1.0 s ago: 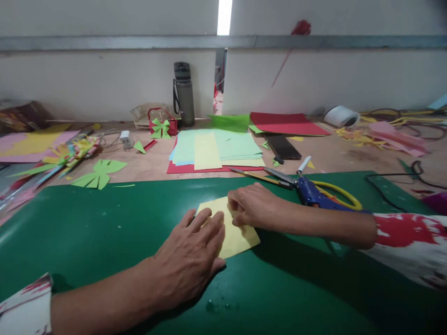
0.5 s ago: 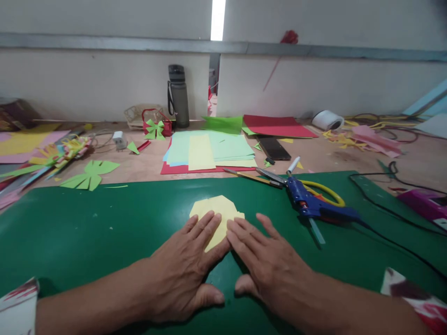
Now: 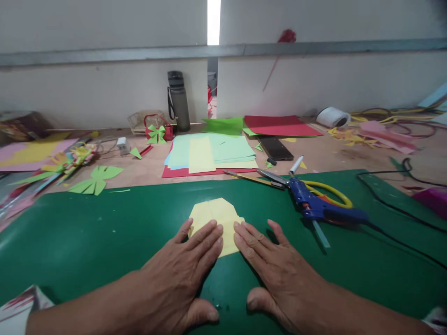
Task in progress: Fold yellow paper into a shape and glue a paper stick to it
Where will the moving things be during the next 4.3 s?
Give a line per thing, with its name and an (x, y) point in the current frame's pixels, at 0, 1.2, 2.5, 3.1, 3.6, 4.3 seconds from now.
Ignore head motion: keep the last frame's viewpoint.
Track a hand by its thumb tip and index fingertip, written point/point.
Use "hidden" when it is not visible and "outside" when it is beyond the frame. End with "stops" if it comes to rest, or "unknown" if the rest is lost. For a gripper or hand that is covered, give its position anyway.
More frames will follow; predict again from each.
left hand: (218, 328)/(227, 245) (218, 320)/(192, 235) outside/(208, 271) outside/(221, 251) (200, 326)/(202, 256) outside/(221, 238)
right hand: (243, 300)/(233, 238) (241, 287)/(231, 239) (254, 297)/(243, 246) (232, 300)/(217, 246) (249, 273)/(236, 243) (231, 274)/(222, 229)

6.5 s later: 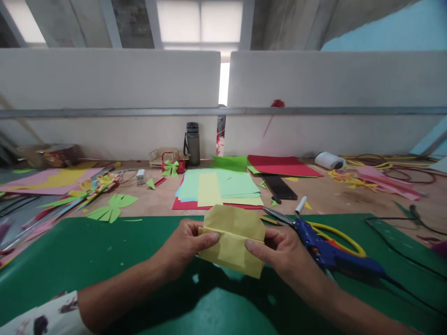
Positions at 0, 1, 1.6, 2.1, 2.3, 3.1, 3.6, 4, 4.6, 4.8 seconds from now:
folded yellow paper envelope: (233, 240) (229, 233) (229, 238) (227, 266) (225, 281) (223, 289) stops
left hand: (221, 236)/(225, 241) (213, 223)/(221, 231) (220, 237)/(224, 234) (219, 259)/(226, 258) (210, 260)/(215, 269) (199, 287)/(216, 277) outside/(227, 282) outside/(223, 274) outside/(205, 278) outside/(203, 288)
right hand: (243, 245)/(233, 237) (254, 231)/(235, 229) (243, 238)/(232, 234) (241, 261)/(242, 269) (245, 265)/(246, 276) (245, 285)/(236, 282) (248, 295)/(232, 281) (252, 288)/(241, 282) (264, 285)/(255, 288) (261, 284)/(254, 285)

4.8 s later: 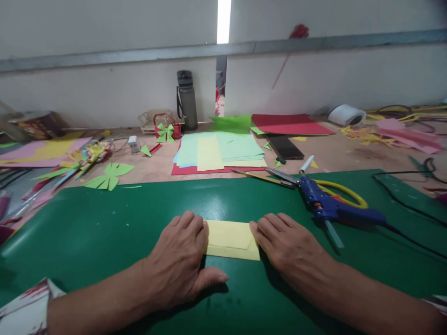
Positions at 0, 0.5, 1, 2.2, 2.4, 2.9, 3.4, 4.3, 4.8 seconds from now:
folded yellow paper envelope: (230, 240) (224, 240) (227, 239) (226, 255) (231, 230) (231, 222) (232, 217) (232, 209) (232, 208)
left hand: (230, 278)/(208, 240) (239, 286)/(223, 227) (215, 266)/(204, 229) (235, 243)/(228, 246) (232, 222)/(218, 238) (217, 213)/(209, 229) (216, 211)/(210, 226) (212, 201)/(215, 211) (207, 196)/(209, 202)
right hand: (263, 235)/(256, 236) (238, 238)/(229, 231) (261, 236)/(248, 232) (245, 235)/(239, 225) (239, 220)/(237, 225) (247, 210)/(245, 222) (252, 208)/(244, 214) (254, 205)/(259, 219) (252, 200)/(255, 213)

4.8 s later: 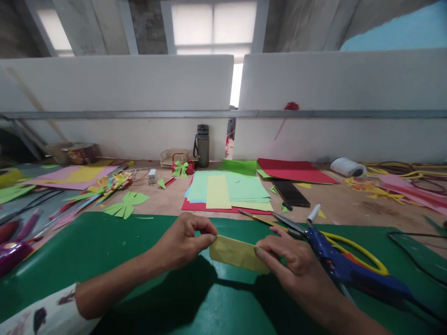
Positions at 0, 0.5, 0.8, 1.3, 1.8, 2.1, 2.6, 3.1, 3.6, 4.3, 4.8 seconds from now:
folded yellow paper envelope: (238, 254) (240, 276) (236, 267) (239, 251) (231, 249) (225, 246) (232, 256) (237, 258) (238, 253) (233, 249) (194, 203)
left hand: (215, 239)/(216, 245) (235, 266)/(238, 276) (217, 252)/(219, 264) (212, 227)/(217, 230) (220, 232)/(220, 239) (213, 227)/(218, 232) (201, 220)/(224, 236) (228, 259)/(229, 232) (222, 259)/(222, 238) (219, 243)/(211, 247) (184, 203)/(183, 196)
right hand: (257, 249)/(261, 264) (248, 263)/(250, 281) (253, 255)/(259, 278) (257, 244)/(260, 262) (253, 261)/(246, 229) (256, 260)/(244, 222) (257, 247)/(245, 238) (256, 236)/(262, 255) (256, 235)/(263, 251) (256, 243)/(253, 231) (241, 219)/(243, 221)

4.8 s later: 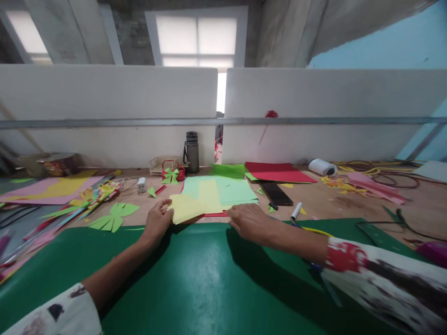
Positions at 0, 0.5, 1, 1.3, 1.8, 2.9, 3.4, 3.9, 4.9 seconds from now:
long yellow paper strip: (210, 195) (208, 195) (220, 231) (221, 241) (222, 258) (220, 274) stops
left hand: (175, 210)/(174, 202) (175, 212)/(172, 200) (214, 237)/(220, 241) (212, 243)/(216, 245) (190, 267)/(196, 281) (193, 290)/(192, 310) (184, 272)/(183, 268) (175, 266)/(176, 236) unknown
right hand: (231, 221)/(233, 223) (219, 216)/(216, 209) (228, 245)/(221, 242) (287, 223)/(285, 221) (250, 248)/(236, 241) (253, 285)/(259, 302) (254, 272)/(259, 284) (257, 276)/(250, 265) (260, 271)/(252, 257)

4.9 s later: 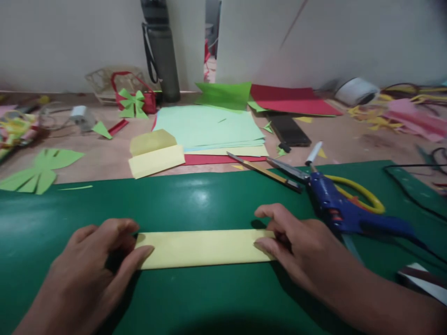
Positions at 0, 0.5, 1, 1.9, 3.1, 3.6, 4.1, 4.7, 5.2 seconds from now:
right hand: (264, 235)/(255, 220) (272, 239)/(258, 216) (270, 234)/(273, 242) (250, 256)/(218, 243) (277, 262)/(241, 252) (329, 276)/(285, 263) (245, 266)/(214, 265) (248, 268)/(221, 266) (289, 265)/(256, 262)

